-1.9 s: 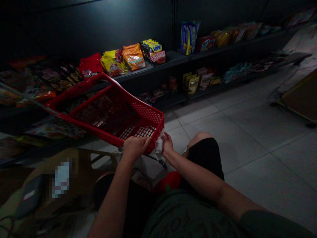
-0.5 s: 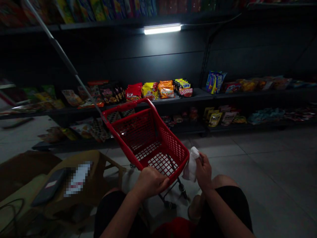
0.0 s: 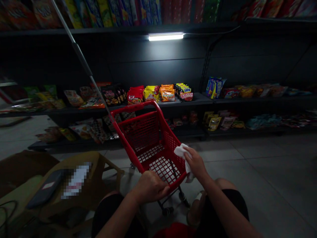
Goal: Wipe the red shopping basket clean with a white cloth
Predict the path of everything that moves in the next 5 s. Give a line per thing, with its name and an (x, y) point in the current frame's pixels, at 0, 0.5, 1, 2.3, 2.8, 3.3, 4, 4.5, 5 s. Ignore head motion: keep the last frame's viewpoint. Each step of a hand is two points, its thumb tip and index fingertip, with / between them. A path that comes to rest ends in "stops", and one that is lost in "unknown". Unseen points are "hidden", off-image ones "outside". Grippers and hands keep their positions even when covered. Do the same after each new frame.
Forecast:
small red shopping cart: (151, 149) (158, 152) (165, 150) (166, 150) (164, 152) (162, 154) (162, 150) (163, 147) (162, 146)
white cloth: (184, 157) (184, 175) (184, 144) (185, 159) (149, 137) (149, 157) hidden hidden (148, 151)
left hand: (166, 186)/(161, 190) (154, 180)/(158, 179) (171, 193)/(165, 196) (171, 188)/(175, 184) (142, 148)/(140, 143) (144, 140)/(138, 131) (144, 141)/(140, 132) (145, 137)/(142, 131) (144, 138)/(141, 132)
right hand: (186, 152)/(183, 146) (188, 177)/(184, 166) (187, 142)/(183, 140) (186, 156)/(186, 160) (152, 129)/(150, 126) (146, 150)/(143, 147) unknown

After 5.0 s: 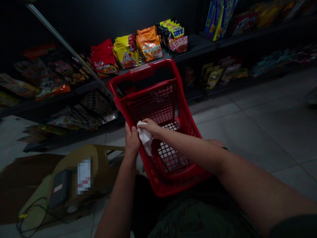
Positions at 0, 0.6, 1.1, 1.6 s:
white cloth: (145, 138) (146, 144) (146, 141) (149, 155)
right hand: (139, 130)/(139, 127) (142, 137)/(141, 134) (142, 135)/(142, 133) (146, 150)/(144, 147)

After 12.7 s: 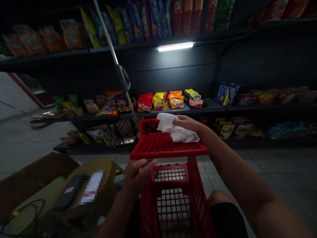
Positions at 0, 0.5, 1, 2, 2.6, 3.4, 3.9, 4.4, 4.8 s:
small red shopping cart: (172, 178) (171, 160) (169, 151) (169, 155) stops
white cloth: (176, 129) (200, 107) (193, 99) (170, 99) (159, 106) (156, 99) (160, 97) (153, 110) (174, 108)
left hand: (148, 166)/(154, 164) (147, 101)/(146, 91) (152, 123)/(146, 113) (153, 136)/(147, 130) (159, 143)/(159, 132) stops
right hand: (173, 124)/(171, 124) (197, 110)/(198, 104) (193, 104)/(193, 101) (166, 105)/(162, 101) (157, 111)/(152, 108) (159, 103)/(154, 100) (157, 100)/(152, 96) (148, 116)/(143, 115) (169, 112)/(166, 107)

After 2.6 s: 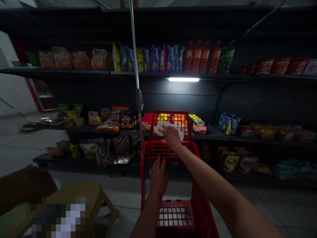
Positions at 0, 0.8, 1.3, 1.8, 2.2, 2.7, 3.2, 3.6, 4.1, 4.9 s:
white cloth: (167, 130) (165, 122) (169, 121) (161, 133) (182, 134) (183, 141) (179, 147) (160, 149) (161, 151) (181, 133)
right hand: (165, 135)/(160, 130) (168, 127)/(163, 123) (166, 124)/(161, 119) (154, 138)/(149, 137) (176, 137)/(174, 131) (180, 144)/(177, 140) (179, 152)/(175, 148) (153, 158)/(150, 157) (158, 157)/(155, 156) (185, 142)/(183, 137)

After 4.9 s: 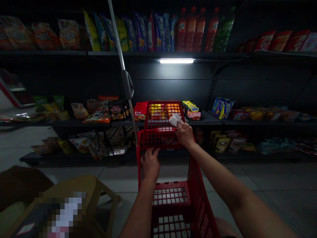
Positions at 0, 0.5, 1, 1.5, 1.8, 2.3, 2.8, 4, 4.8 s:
white cloth: (175, 120) (174, 116) (180, 130) (167, 134) (170, 122) (159, 121) hidden (166, 138) (180, 145)
right hand: (179, 130)/(177, 124) (177, 121)/(176, 117) (180, 130)/(178, 127) (163, 141)/(156, 139) (161, 126)/(157, 122) (150, 127)/(146, 121) unknown

